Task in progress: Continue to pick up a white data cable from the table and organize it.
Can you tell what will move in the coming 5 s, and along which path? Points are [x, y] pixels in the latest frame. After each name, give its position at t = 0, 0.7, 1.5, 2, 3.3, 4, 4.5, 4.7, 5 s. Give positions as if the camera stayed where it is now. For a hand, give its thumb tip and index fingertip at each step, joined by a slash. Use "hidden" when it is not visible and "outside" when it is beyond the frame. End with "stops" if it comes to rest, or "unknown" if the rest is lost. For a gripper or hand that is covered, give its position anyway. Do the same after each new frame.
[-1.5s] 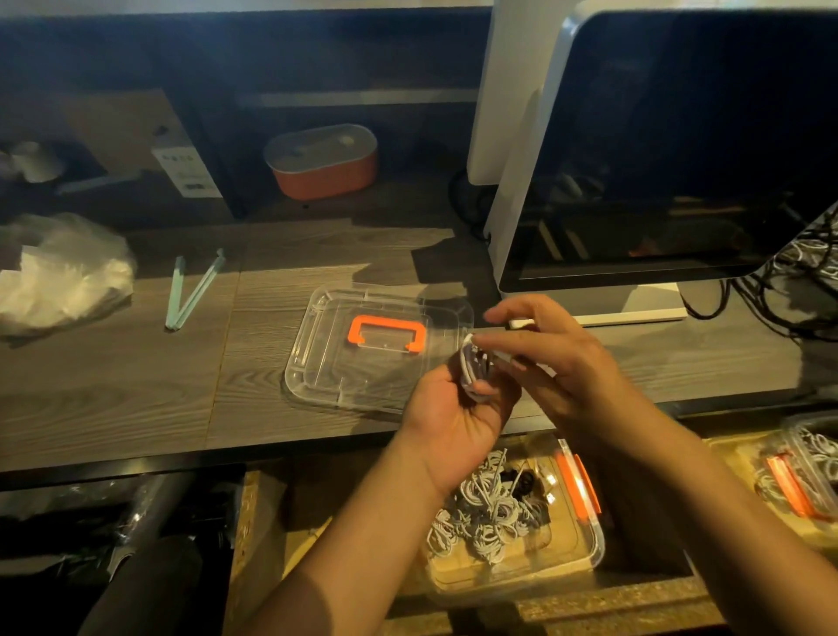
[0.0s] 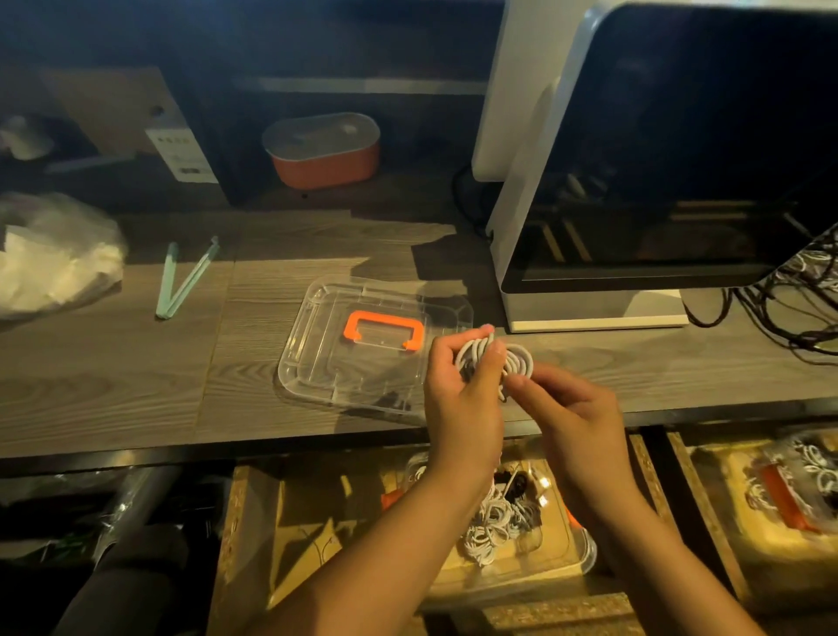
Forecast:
coiled white data cable: [494, 362] [497, 364] [503, 367] [495, 369] [467, 365] [462, 375] [475, 429] [473, 473] [468, 496]
left hand: [495, 341]/[489, 329] [497, 353]/[505, 333] [510, 380]/[502, 322] [504, 377]/[485, 323] [462, 342]/[481, 346] [456, 354]/[470, 330] [483, 416]/[473, 400] [460, 441]/[463, 433] [451, 471]/[446, 464]
right hand: [503, 374]/[491, 359] [504, 375]/[496, 371] [509, 364]/[523, 335] [499, 372]/[496, 360] [469, 382]/[471, 340] [477, 379]/[463, 357] [497, 446]/[492, 414] [489, 484]/[490, 462] [492, 491]/[483, 484]

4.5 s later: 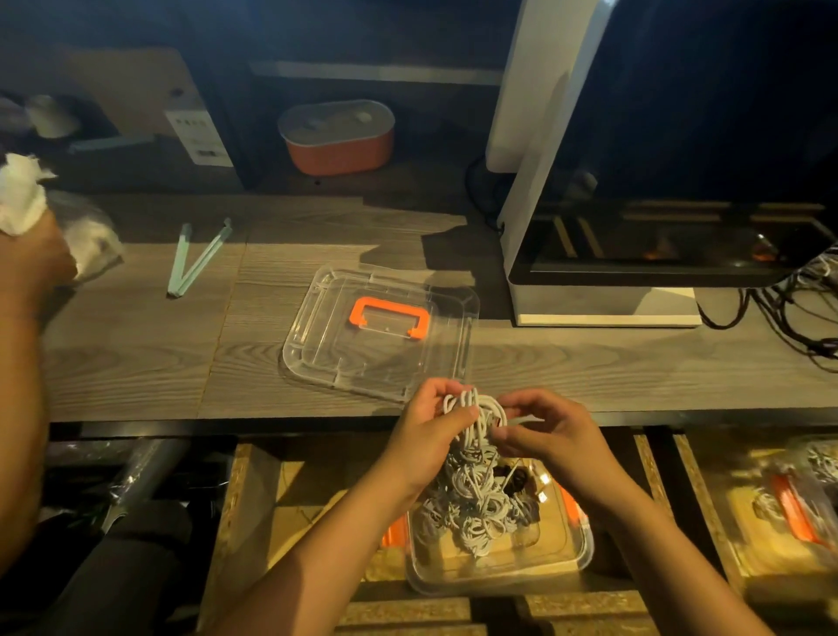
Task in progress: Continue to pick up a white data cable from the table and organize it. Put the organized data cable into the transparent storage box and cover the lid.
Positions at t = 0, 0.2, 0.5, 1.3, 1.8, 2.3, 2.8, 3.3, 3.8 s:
coiled white data cable: [474, 417] [471, 462] [466, 485] [477, 478] hidden hidden hidden hidden hidden
transparent lid with orange handle: [381, 333] [381, 333] [381, 333] [391, 355] [500, 402] [502, 500] [498, 507] stops
left hand: [483, 404]/[474, 388] [459, 429]/[463, 422] [449, 459]/[445, 454] [408, 441]/[421, 432] [376, 408]/[351, 350] [422, 493]/[394, 462] [424, 519]/[396, 475] [420, 529]/[397, 484] [424, 523]/[373, 486]
right hand: [495, 435]/[493, 403] [487, 473]/[488, 452] [490, 483]/[482, 476] [496, 420]/[471, 379] [611, 418]/[586, 411] [575, 480]/[566, 475] [567, 483]/[558, 476] [557, 485]/[557, 487] [551, 485]/[578, 469]

